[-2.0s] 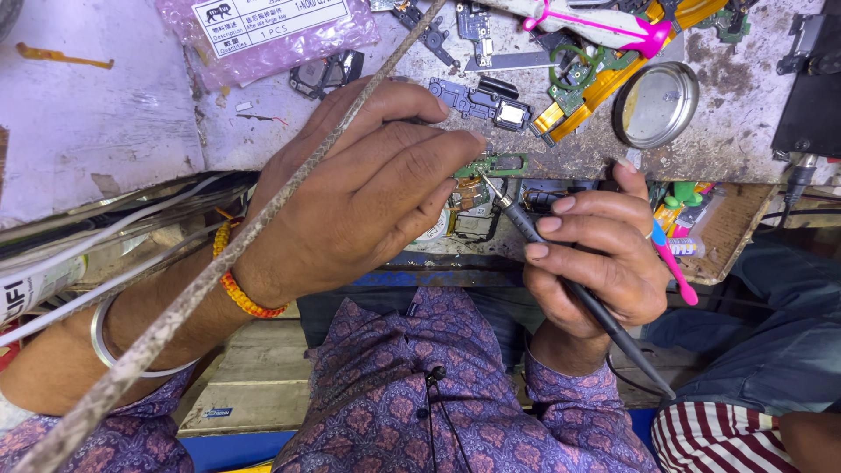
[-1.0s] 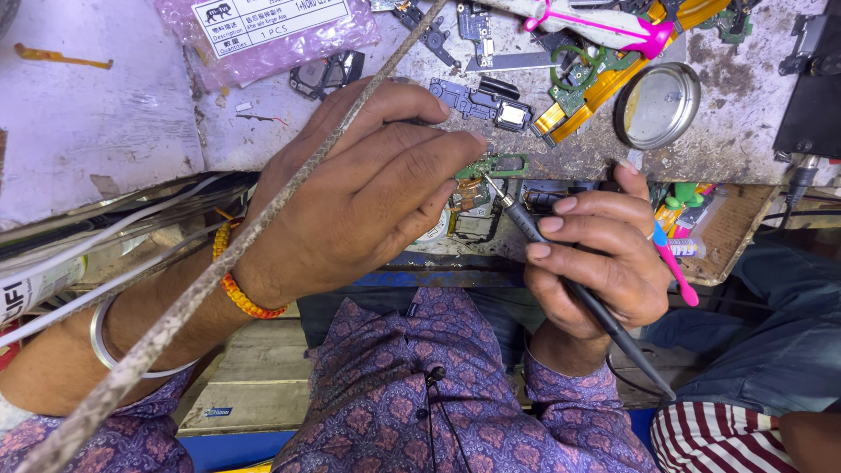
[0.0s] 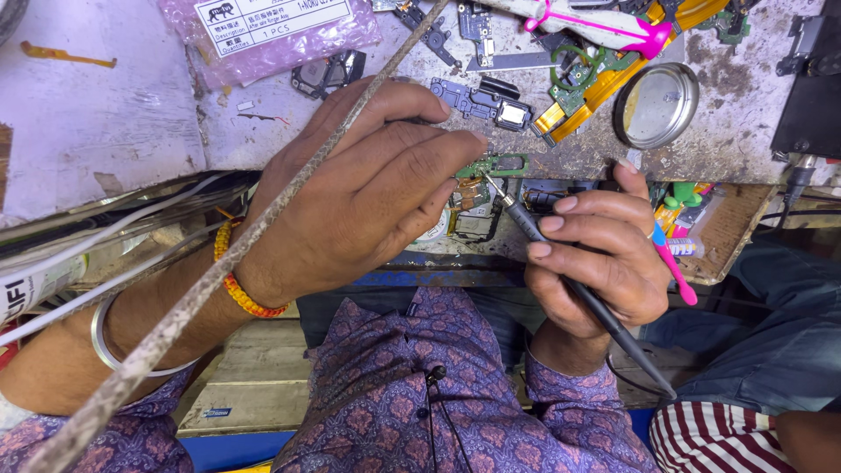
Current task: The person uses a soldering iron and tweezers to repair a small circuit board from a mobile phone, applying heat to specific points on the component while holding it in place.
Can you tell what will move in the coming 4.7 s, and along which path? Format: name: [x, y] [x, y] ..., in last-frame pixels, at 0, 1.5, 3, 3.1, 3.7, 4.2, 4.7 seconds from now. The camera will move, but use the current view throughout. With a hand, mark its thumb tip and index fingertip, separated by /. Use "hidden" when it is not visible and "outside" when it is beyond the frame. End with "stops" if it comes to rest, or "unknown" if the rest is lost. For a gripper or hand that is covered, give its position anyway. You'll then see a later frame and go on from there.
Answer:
left hand: [450, 194]/[478, 141] [452, 194]/[476, 144] [464, 208]/[480, 147] [465, 211]/[480, 147] [463, 206]/[480, 145] [462, 209]/[478, 148] [464, 200]/[480, 144]
right hand: [523, 249]/[542, 251] [522, 253]/[541, 251] [535, 239]/[569, 237] [536, 243]/[569, 238] [534, 244]/[565, 243] [532, 247]/[566, 244] [529, 241]/[560, 238]

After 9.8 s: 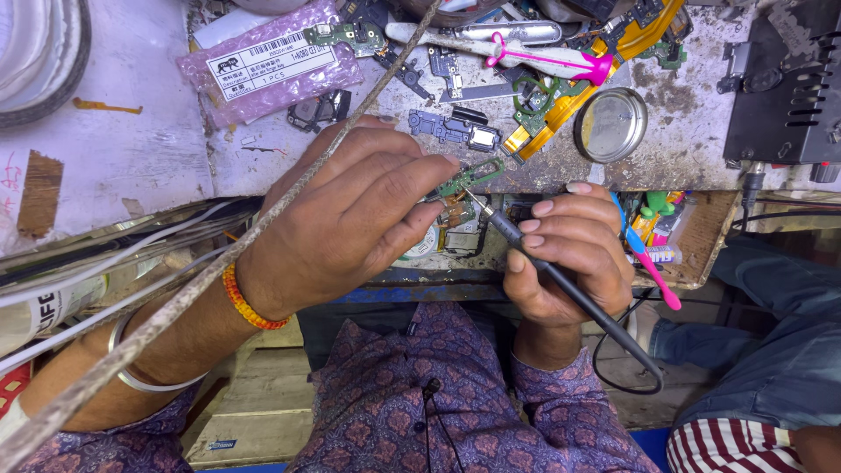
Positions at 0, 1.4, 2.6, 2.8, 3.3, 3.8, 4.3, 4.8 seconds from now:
black soldering iron: [564, 280] outside [688, 265] [681, 262] [684, 265] [683, 266] [679, 264] [666, 266]
small green circuit board: [468, 177] [500, 262] [488, 165] [491, 160] [489, 156] [489, 162] [487, 163] [480, 160]
left hand: [440, 219]/[449, 160] [471, 276]/[495, 251] [458, 184]/[486, 139] [456, 180]/[488, 134] [458, 176]/[488, 125] [458, 178]/[489, 137] stops
right hand: [506, 246]/[535, 243] outside [635, 201]/[652, 191] [630, 197]/[643, 189] [630, 197]/[642, 188] [628, 193]/[643, 187] [623, 196]/[639, 188] [621, 226]/[646, 214]

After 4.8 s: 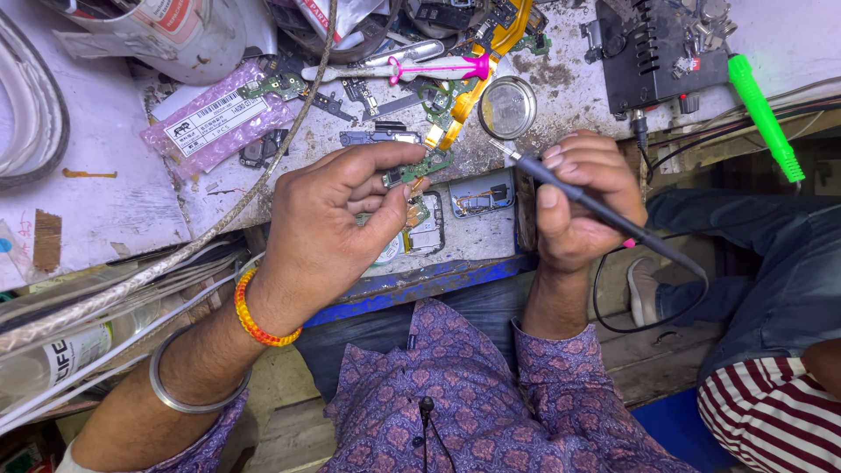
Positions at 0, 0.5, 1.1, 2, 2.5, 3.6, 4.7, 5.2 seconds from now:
black soldering iron: [597, 208] [552, 226] [545, 223] [546, 221] [568, 207] [628, 227] [635, 304] [558, 336]
small green circuit board: [417, 169] [417, 175] [415, 175] [416, 174] [415, 173] [375, 218] [350, 239] [437, 244]
left hand: [405, 189]/[416, 150] [406, 197]/[417, 151] [409, 197]/[416, 152] [408, 199]/[415, 155] [404, 194]/[414, 150] [382, 259]/[379, 216] [344, 245]/[358, 221] [435, 254]/[439, 207]
right hand: [548, 188]/[568, 174] [488, 222]/[505, 205] [482, 210]/[497, 201] [482, 210]/[498, 198] [526, 212]/[546, 184] [594, 232]/[599, 208] [601, 310]/[618, 279] [538, 335]/[539, 300]

